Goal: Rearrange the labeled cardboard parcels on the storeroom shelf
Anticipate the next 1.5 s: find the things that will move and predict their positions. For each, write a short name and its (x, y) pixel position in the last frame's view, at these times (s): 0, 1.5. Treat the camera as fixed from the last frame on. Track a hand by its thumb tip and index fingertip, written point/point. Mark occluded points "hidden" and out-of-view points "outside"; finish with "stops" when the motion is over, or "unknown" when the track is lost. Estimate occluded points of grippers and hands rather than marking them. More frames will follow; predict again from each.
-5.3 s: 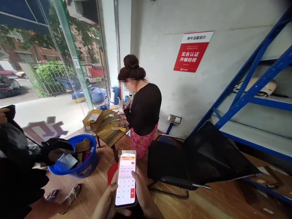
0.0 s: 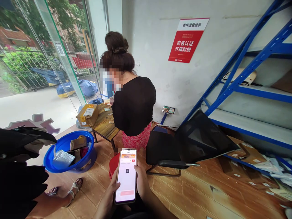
left hand: (121, 180)/(122, 163) (124, 187)/(125, 165)
right hand: (133, 167)/(128, 161) (131, 159)/(131, 157)

